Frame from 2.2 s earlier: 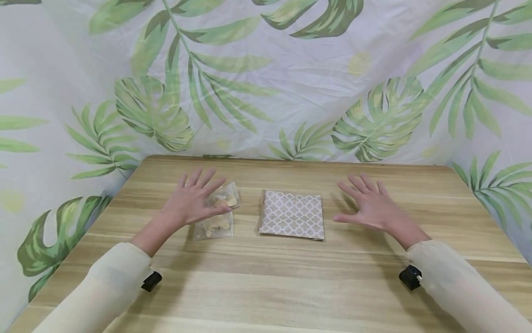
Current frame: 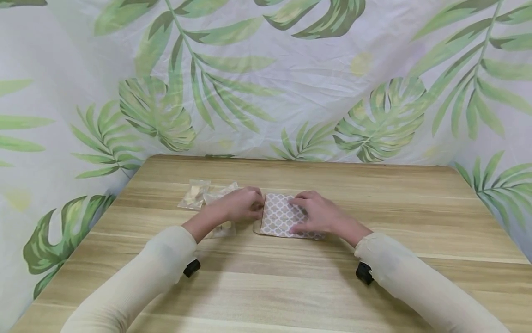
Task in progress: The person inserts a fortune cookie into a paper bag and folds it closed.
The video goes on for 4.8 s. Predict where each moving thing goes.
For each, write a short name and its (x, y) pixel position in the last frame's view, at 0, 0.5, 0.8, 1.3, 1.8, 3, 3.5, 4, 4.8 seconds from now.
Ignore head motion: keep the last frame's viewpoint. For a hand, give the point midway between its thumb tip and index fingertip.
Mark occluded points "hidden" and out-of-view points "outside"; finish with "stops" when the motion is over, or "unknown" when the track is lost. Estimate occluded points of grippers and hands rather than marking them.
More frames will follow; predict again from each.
left hand: (252, 213) (249, 211) (253, 211) (257, 206) (256, 206) (257, 199) (258, 204) (258, 203) (254, 207)

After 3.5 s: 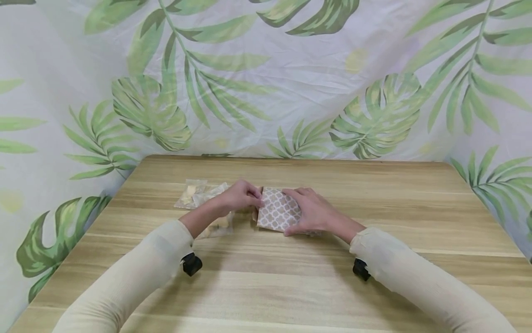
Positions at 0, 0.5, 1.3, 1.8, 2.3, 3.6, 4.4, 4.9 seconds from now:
left hand: (254, 203) (255, 202) (250, 206) (250, 208) (250, 209) (246, 206) (224, 211) (219, 213)

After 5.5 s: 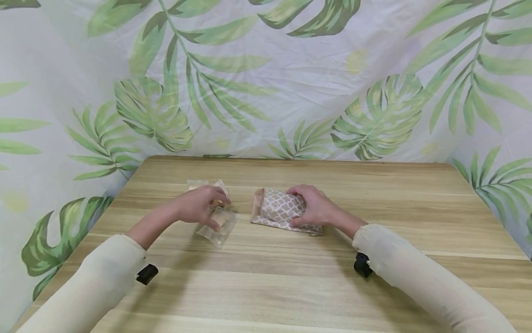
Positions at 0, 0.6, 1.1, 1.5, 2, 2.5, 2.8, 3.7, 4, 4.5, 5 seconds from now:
fortune cookie in clear wrapper: (217, 225) (219, 226) (223, 221) (227, 212) (235, 203) (243, 200) (247, 200) (249, 204) (252, 205) stops
left hand: (217, 217) (209, 227) (214, 220) (217, 212) (225, 204) (233, 200) (237, 201) (241, 205) (244, 206) (249, 208) (242, 206)

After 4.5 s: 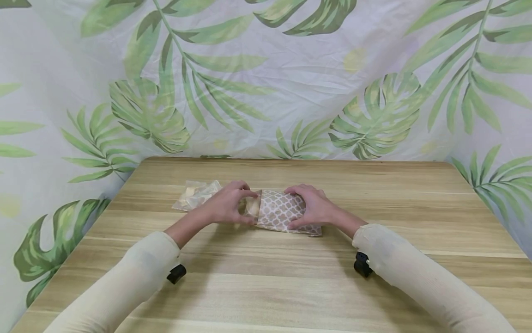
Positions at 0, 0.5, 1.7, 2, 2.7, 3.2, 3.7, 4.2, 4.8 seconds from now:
left hand: (247, 209) (240, 207) (252, 208) (249, 205) (251, 208) (250, 207) (250, 207) (236, 199) (208, 190)

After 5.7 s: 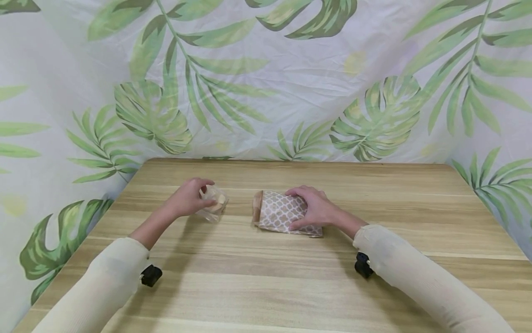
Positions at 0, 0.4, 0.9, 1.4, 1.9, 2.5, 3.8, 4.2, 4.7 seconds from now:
fortune cookie in clear wrapper: (213, 203) (216, 207) (216, 208) (217, 209) (217, 208) (223, 206) (247, 201) (247, 204) (248, 206)
left hand: (207, 192) (208, 195) (207, 197) (207, 210) (208, 211) (214, 206) (239, 200) (238, 204) (239, 205)

